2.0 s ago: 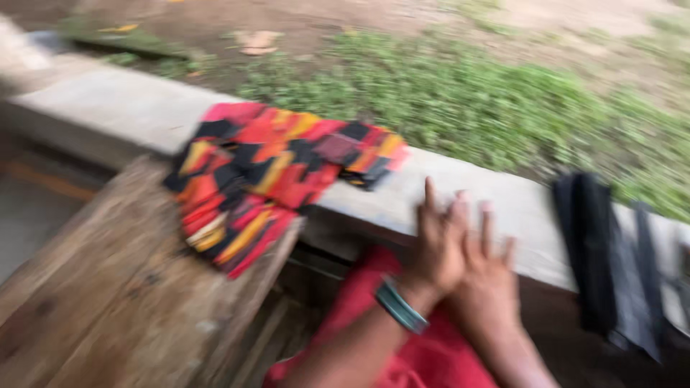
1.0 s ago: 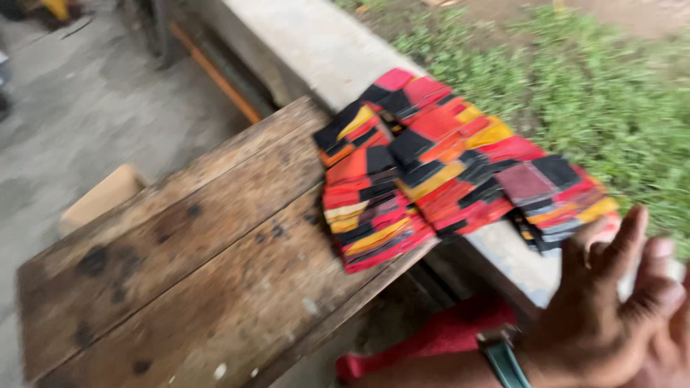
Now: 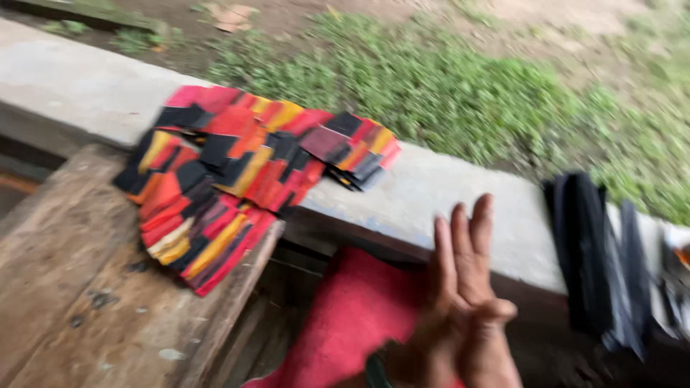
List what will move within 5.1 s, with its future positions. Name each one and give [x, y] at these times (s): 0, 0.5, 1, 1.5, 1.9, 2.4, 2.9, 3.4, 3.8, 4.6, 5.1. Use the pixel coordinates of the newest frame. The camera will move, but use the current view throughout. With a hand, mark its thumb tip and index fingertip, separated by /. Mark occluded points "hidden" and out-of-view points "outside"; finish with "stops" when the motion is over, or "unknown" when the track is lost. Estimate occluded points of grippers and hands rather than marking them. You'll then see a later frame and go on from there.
left hand: [453, 265]/[442, 192] [427, 230]/[401, 172] [383, 222]/[420, 176] [376, 219]/[362, 179] [382, 231]/[363, 194] [358, 236]/[380, 189] [390, 244]/[382, 192] [368, 226]/[394, 199] [357, 228]/[377, 190] [342, 226]/[369, 181] [374, 223]/[366, 188]
right hand: [454, 283]/[450, 231] [385, 309]/[402, 244] [434, 281]/[424, 284] [368, 313]/[393, 234] [372, 320]/[374, 261] [391, 306]/[393, 244] [373, 304]/[386, 241] [388, 300]/[382, 288] [389, 283]/[387, 276] [394, 302]/[391, 251] [377, 324]/[368, 292]

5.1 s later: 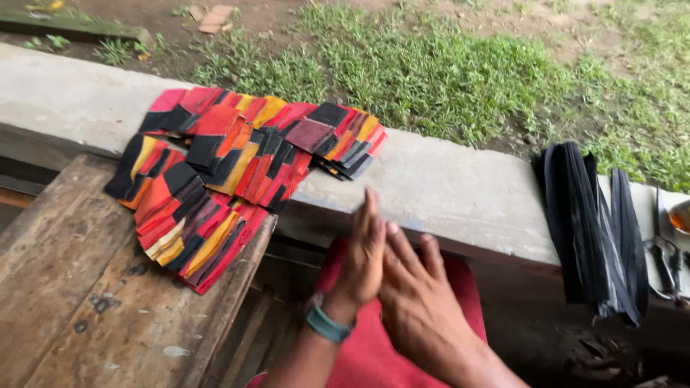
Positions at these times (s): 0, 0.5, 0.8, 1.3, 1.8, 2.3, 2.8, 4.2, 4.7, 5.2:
black zipper strip: hidden hidden hidden hidden hidden hidden hidden [594, 227] [500, 201] [406, 259]
left hand: [377, 215]/[369, 183] [374, 208]/[358, 178] [373, 210]/[358, 178] [390, 263]/[391, 236] [392, 226]/[408, 225] [433, 217]/[440, 191] [549, 217]/[535, 192] [592, 206]/[571, 215] [502, 162]/[499, 161] [413, 255]/[432, 254]
right hand: [385, 314]/[375, 283] [392, 311]/[374, 274] [389, 302]/[368, 270] [441, 317]/[433, 253] [367, 323]/[407, 249] [465, 250]/[456, 190] [543, 337]/[547, 329] [590, 231]/[604, 218] [566, 246]/[581, 227] [450, 232]/[437, 205]

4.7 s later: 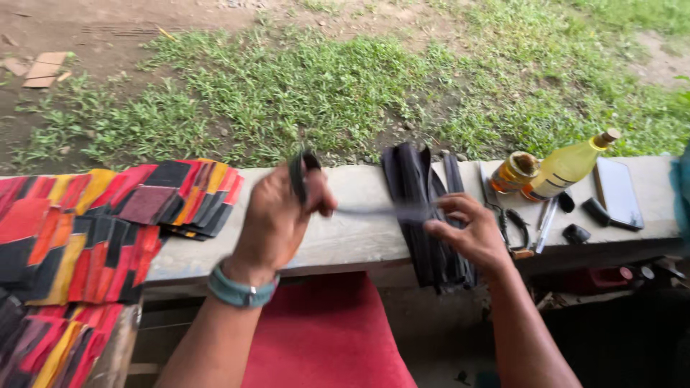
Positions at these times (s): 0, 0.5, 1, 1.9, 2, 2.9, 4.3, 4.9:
black zipper strip: [350, 210] [265, 307] [246, 348] [170, 375] [171, 383] [218, 361] [242, 300] [311, 309]
red and black leather piece with straight seam: hidden hidden hidden hidden hidden [246, 197] [381, 287] [343, 337]
left hand: [320, 185]/[320, 182] [270, 302]/[293, 290] [236, 379]/[245, 342] [168, 384]/[173, 374] [169, 385]/[174, 378] [213, 368]/[218, 365] [227, 266]/[228, 259] [309, 301]/[317, 284]
right hand: [428, 228]/[438, 205] [296, 268]/[291, 232] [244, 299]/[254, 241] [216, 283]/[223, 283] [227, 263]/[232, 256] [258, 189]/[266, 174] [388, 269]/[390, 251] [328, 300]/[332, 301]

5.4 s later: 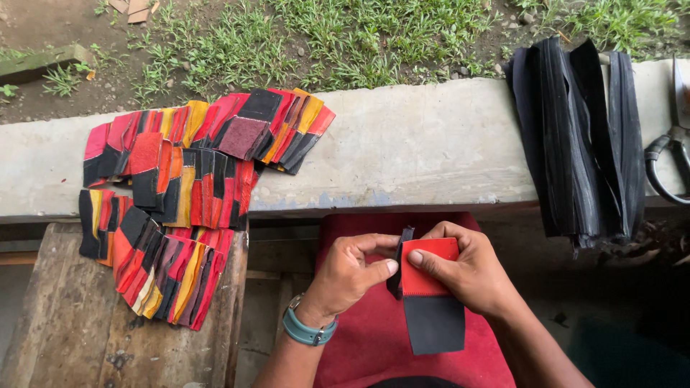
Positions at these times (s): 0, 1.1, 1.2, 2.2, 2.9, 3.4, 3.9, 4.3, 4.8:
black zipper strip: [398, 267] [415, 249] [415, 248] [413, 250] [415, 261] [414, 263] [413, 263] [416, 258] [431, 228]
red and black leather piece with straight seam: [432, 295] [452, 269] [452, 270] [446, 263] [456, 261] [455, 261] [455, 254] [456, 251] [458, 247]
left hand: [397, 261]/[406, 243] [410, 254]/[423, 237] [410, 254]/[423, 237] [403, 278]/[416, 261] [400, 294]/[413, 272] [400, 298]/[415, 273] [403, 299]/[413, 269] [408, 296]/[415, 259] [421, 262]/[423, 235]
right hand: [413, 253]/[420, 255] [445, 254]/[423, 229] [443, 253]/[422, 231] [431, 269]/[432, 230] [446, 265]/[444, 214] [443, 266]/[440, 233] [442, 259]/[451, 209] [446, 256]/[452, 213] [452, 249]/[459, 218]

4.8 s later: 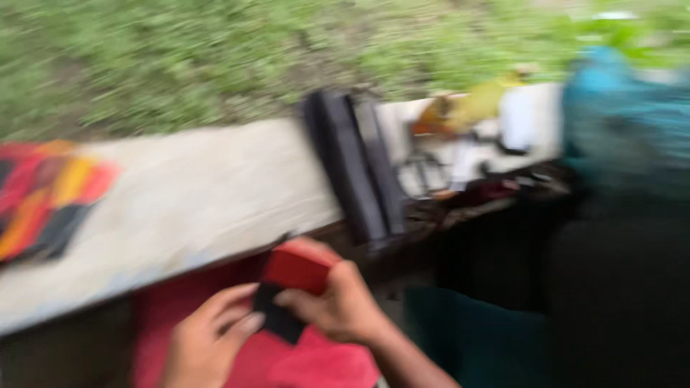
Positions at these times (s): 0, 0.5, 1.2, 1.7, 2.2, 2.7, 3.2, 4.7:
black zipper strip: [262, 278] [282, 261] hidden hidden [198, 297] [128, 316] [145, 324] [216, 280]
red and black leather piece with straight seam: [291, 289] [307, 286] [299, 304] [265, 305] [222, 307] [152, 282] [163, 282] [235, 254]
red and black leather piece with diagonal seam: [88, 199] [88, 199] [88, 199] [88, 199] [88, 199] [88, 199] [86, 216] [266, 347]
left hand: [260, 314]/[257, 283] [279, 272]/[275, 257] [284, 315]/[288, 297] [264, 316]/[264, 308] [183, 330]/[181, 337] [132, 327]/[149, 327] [148, 331]/[160, 323] [224, 308]/[232, 309]
right hand: [285, 297]/[285, 265] [303, 303]/[307, 258] [270, 304]/[267, 291] [241, 294]/[231, 270] [225, 273]/[229, 234] [160, 151]/[162, 131] [153, 195]/[161, 169] [273, 308]/[277, 303]

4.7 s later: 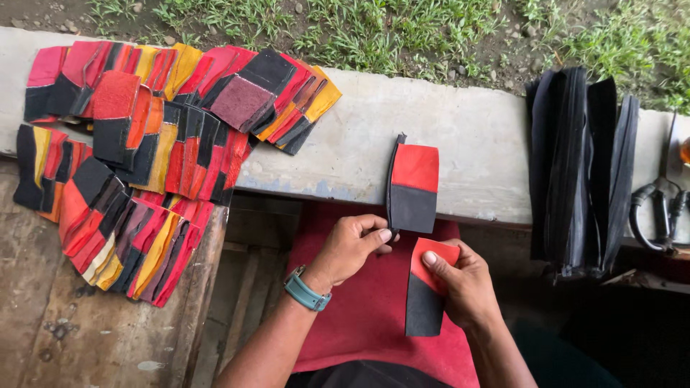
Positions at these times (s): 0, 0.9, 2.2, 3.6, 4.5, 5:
black zipper strip: [389, 205] [389, 222] [399, 208] [388, 220] [389, 217] [392, 212]
red and black leather piece with straight seam: [414, 189] [414, 194] [428, 188] [413, 179] [414, 178] [416, 174]
red and black leather piece with diagonal seam: [430, 286] [410, 278] [410, 271] [409, 265] stops
left hand: [388, 232]/[392, 236] [389, 239]/[396, 242] [399, 221]/[398, 230] [375, 257]/[383, 248] [375, 268]/[385, 255] [379, 267]/[383, 261]
right hand: [430, 253]/[432, 250] [407, 247]/[404, 241] [406, 264]/[397, 238] [404, 260]/[400, 235] [400, 257]/[402, 233] [400, 254]/[404, 230]

